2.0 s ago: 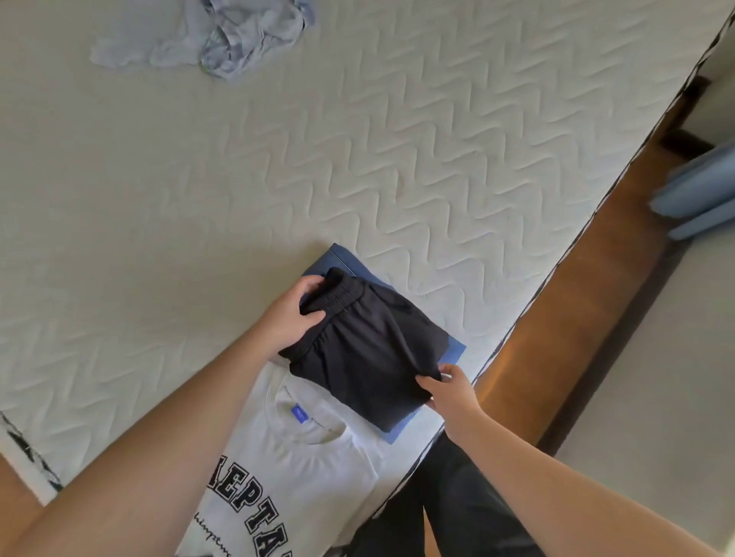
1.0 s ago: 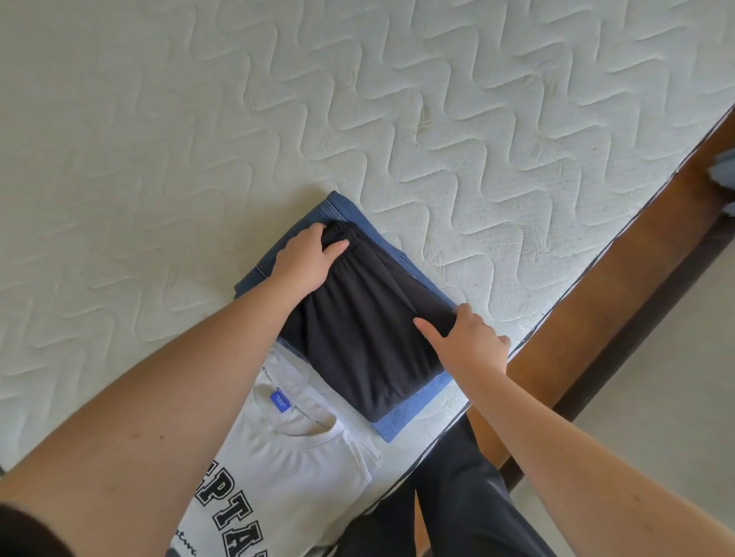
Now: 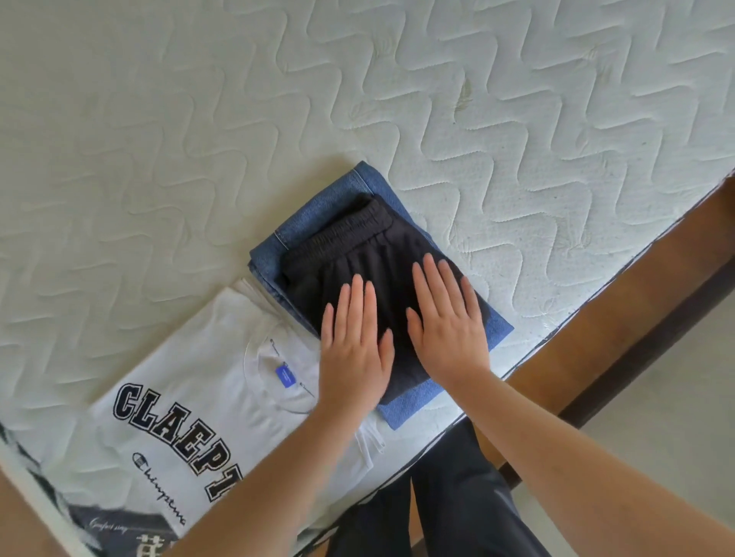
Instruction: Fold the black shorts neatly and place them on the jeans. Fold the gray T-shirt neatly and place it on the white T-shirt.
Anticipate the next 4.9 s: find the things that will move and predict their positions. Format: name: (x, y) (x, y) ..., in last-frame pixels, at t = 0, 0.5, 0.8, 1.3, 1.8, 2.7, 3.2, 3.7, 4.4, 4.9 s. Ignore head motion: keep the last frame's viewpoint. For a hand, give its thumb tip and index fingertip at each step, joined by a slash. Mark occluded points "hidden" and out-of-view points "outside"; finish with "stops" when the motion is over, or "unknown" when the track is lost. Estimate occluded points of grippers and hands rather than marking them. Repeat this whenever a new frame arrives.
left hand: (381, 327)/(363, 288) (389, 382)/(385, 344) (303, 491)/(292, 420) outside unknown
right hand: (415, 308)/(425, 268) (429, 359)/(433, 318) (489, 492)/(500, 439) outside unknown

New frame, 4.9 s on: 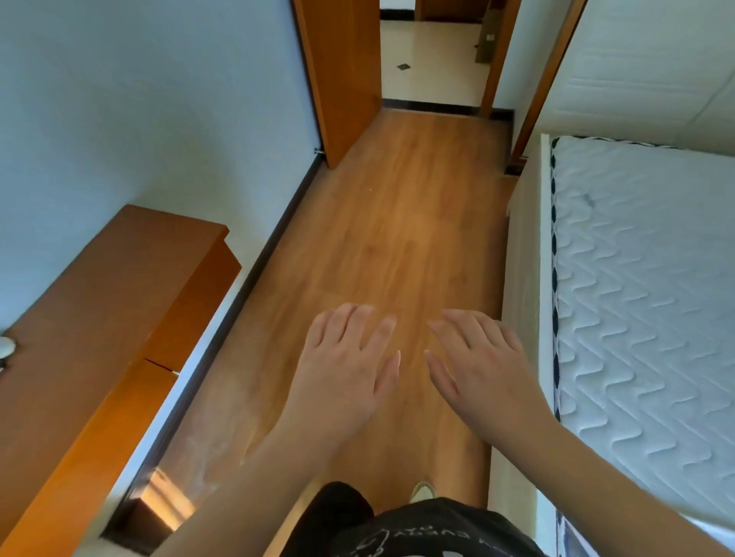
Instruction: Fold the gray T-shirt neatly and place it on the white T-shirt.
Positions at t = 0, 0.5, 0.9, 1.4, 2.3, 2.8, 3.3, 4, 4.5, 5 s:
left hand: (393, 352)/(383, 322) (340, 200)/(338, 188) (372, 123)/(373, 114) (423, 50)/(421, 47) outside outside outside outside outside outside
right hand: (434, 350)/(437, 331) (367, 199)/(376, 193) (395, 127)/(405, 130) (444, 54)/(449, 60) outside/(496, 5) outside outside outside outside outside

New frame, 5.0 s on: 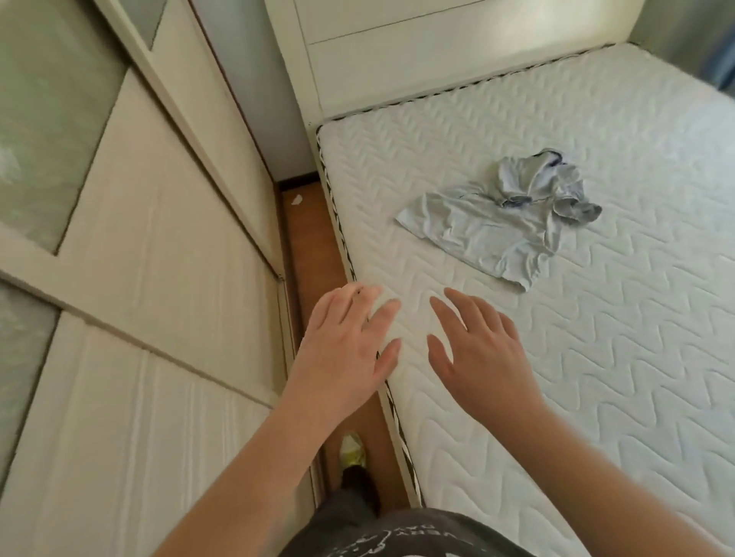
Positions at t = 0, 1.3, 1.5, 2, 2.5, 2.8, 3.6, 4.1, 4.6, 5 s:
gray T-shirt with plaid collar: (505, 218) (505, 218) (505, 218) (505, 218) (505, 218) (498, 195) (491, 187) (471, 179) (454, 125) (429, 74)
left hand: (394, 336)/(385, 303) (407, 169)/(421, 162) (404, 160)/(421, 152) (430, 183)/(451, 175) (467, 235)/(487, 226) (461, 265)/(481, 255) (429, 227)/(440, 229) (403, 209)/(407, 209) (435, 175)/(435, 176) (452, 135)/(455, 141)
right hand: (435, 340)/(443, 305) (433, 195)/(454, 180) (427, 180)/(449, 167) (458, 195)/(481, 189) (495, 256)/(516, 247) (508, 289)/(527, 274) (500, 292)/(502, 284) (461, 287)/(462, 280) (447, 205)/(442, 205) (442, 149)/(437, 142)

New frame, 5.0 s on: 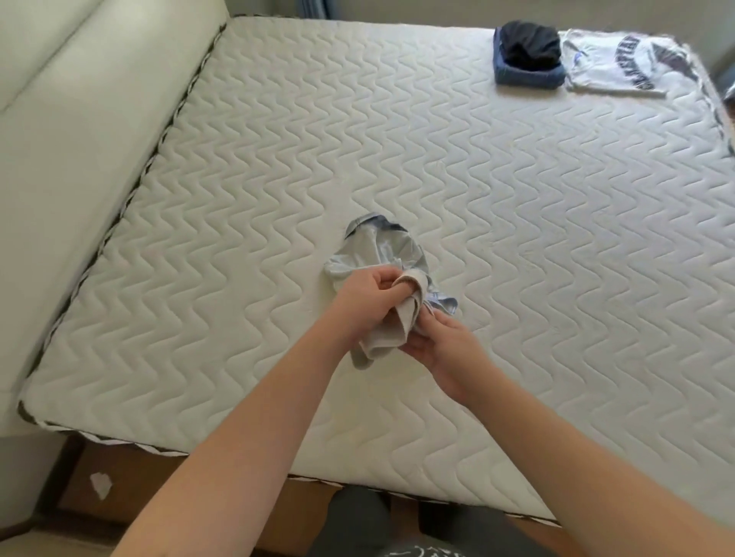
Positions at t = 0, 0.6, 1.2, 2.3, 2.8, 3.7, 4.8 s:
gray T-shirt with plaid collar: (385, 270) (404, 293) (410, 314) (395, 365) (401, 381) (400, 311) (443, 199)
left hand: (413, 282)/(417, 281) (447, 330)/(437, 287) (389, 280)/(393, 297) (307, 396)/(309, 396) (317, 405)/(324, 415) (337, 229)/(332, 237) (313, 202)/(312, 209)
right hand: (415, 308)/(395, 305) (462, 311)/(437, 302) (484, 323)/(468, 328) (541, 407)/(548, 396) (516, 447)/(524, 450) (522, 251)/(524, 252) (608, 233)/(611, 235)

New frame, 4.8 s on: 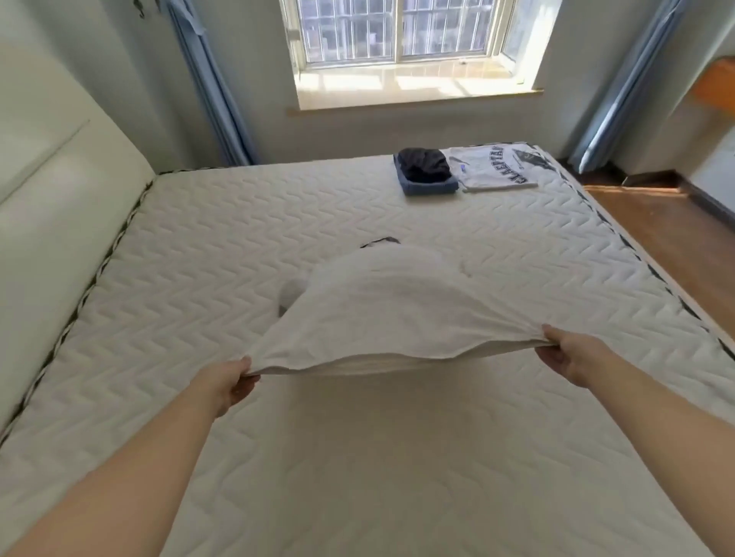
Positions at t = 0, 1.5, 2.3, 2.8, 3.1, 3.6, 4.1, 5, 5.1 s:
gray T-shirt with plaid collar: (385, 312) (395, 463) (404, 467) (404, 467) (404, 467) (415, 455) stops
left hand: (249, 360)/(248, 369) outside (388, 554)/(386, 536) (440, 431)/(437, 405) (451, 389)/(446, 366) (461, 366)/(453, 344) stops
right hand: (540, 330)/(543, 334) outside (542, 556)/(551, 543) (514, 433)/(517, 424) (516, 394)/(515, 384) (487, 363)/(489, 354) (534, 369)/(547, 384) (545, 351)/(540, 342) (546, 362)/(544, 353)

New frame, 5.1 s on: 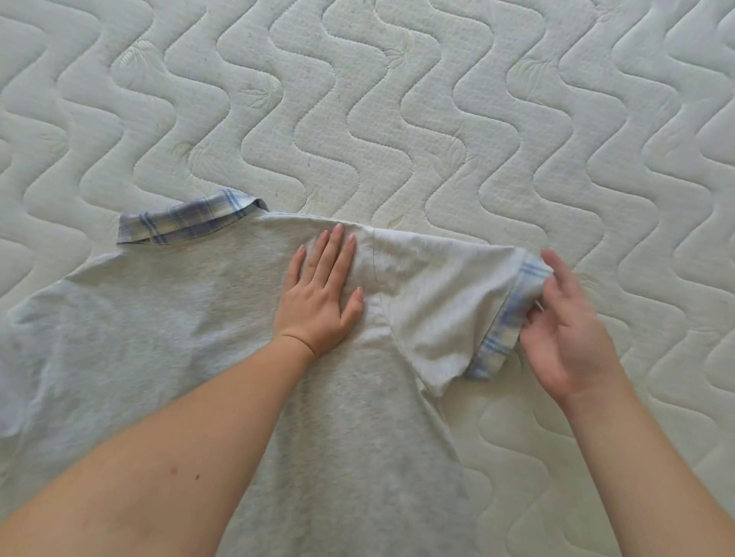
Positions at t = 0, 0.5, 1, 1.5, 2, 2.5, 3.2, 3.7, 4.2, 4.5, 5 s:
gray T-shirt with plaid collar: (301, 396) (299, 403) (300, 402) (310, 411) (302, 404) (295, 401) (295, 401) (295, 401) (295, 390) stops
left hand: (357, 287)/(348, 237) (360, 289)/(360, 241) (358, 288)/(362, 243) (355, 286)/(345, 237) (359, 290)/(361, 244) (357, 290)/(360, 244) (348, 275)/(344, 234) (9, 392)/outside outside outside outside
right hand: (540, 277)/(539, 250) (504, 351)/(507, 340) (455, 264)/(456, 243) (390, 227)/(409, 223) (481, 243)/(499, 252) (475, 354)/(518, 340) (422, 411)/(457, 361) (138, 420)/(141, 360) (13, 374)/outside (40, 354)/(33, 305) (53, 349)/(31, 307)

